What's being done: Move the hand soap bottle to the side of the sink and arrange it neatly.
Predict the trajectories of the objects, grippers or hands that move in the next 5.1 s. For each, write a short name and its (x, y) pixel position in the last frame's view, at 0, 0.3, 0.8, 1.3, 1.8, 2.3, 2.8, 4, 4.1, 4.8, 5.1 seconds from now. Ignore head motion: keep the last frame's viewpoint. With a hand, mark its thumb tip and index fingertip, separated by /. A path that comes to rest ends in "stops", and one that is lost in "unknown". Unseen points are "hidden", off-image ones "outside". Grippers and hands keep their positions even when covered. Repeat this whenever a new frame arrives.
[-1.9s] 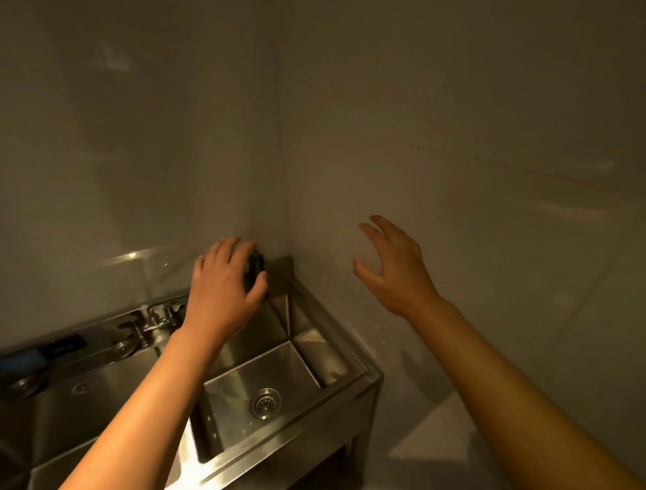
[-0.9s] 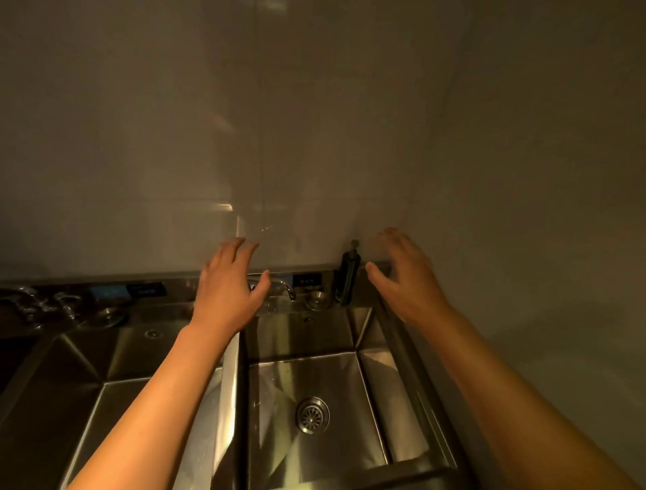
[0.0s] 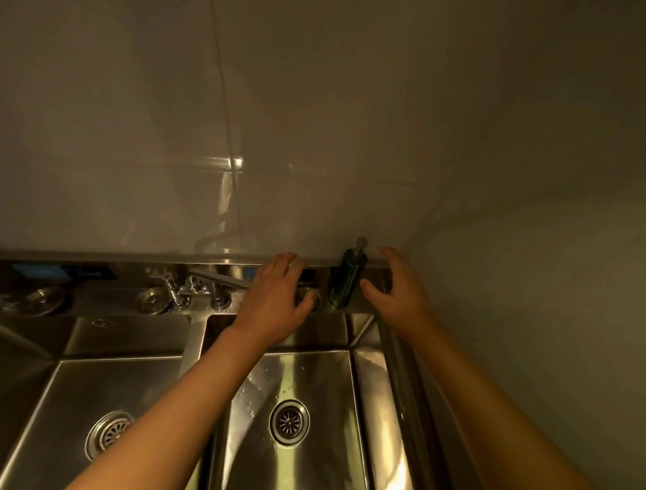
dark green pump soap bottle: (347, 276) (347, 276) (347, 276) (349, 276) (355, 266) (350, 225) (289, 239) hidden hidden hidden hidden
left hand: (313, 291)/(306, 261) (328, 288)/(320, 261) (337, 287)/(327, 264) (328, 292)/(318, 269) (333, 294)/(323, 262) (348, 286)/(330, 237) (295, 300)/(272, 255) unknown
right hand: (361, 281)/(381, 245) (356, 273)/(375, 243) (347, 277)/(360, 247) (345, 282)/(355, 254) (351, 267)/(365, 235) (351, 213)/(371, 167) (275, 236)/(287, 170) unknown

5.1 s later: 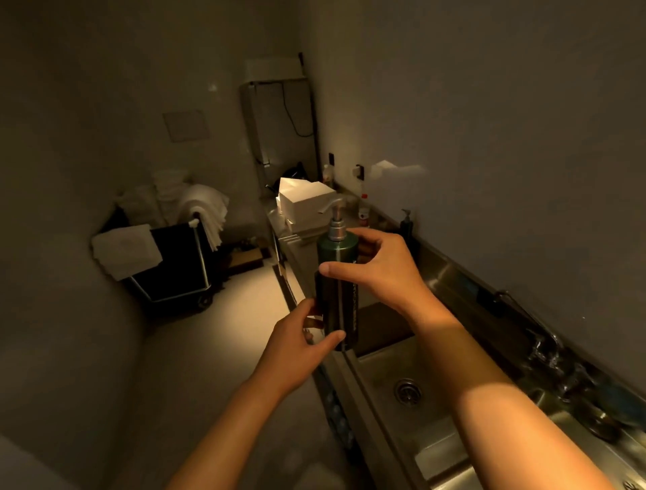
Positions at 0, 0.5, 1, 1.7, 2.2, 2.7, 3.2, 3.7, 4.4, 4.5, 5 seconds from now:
dark green pump soap bottle: (338, 283) (300, 258) (260, 221) (290, 218) (320, 203) (356, 208) (371, 200) (383, 210) (400, 226) (403, 228) (407, 230)
left hand: (344, 329)/(333, 299) (305, 294)/(295, 271) (262, 252)/(261, 233) (287, 244)/(289, 226) (312, 222)/(317, 210) (348, 228)/(356, 213) (366, 218)/(376, 203) (379, 225)/(385, 210) (389, 239)/(395, 231) stops
right hand: (324, 268)/(333, 237) (286, 244)/(294, 225) (241, 205)/(254, 191) (278, 202)/(294, 191) (315, 194)/(325, 182) (348, 195)/(363, 188) (363, 186)/(381, 184) (377, 205)/(392, 197) (397, 227)/(411, 223) (399, 228)/(413, 224) (403, 231)/(416, 227)

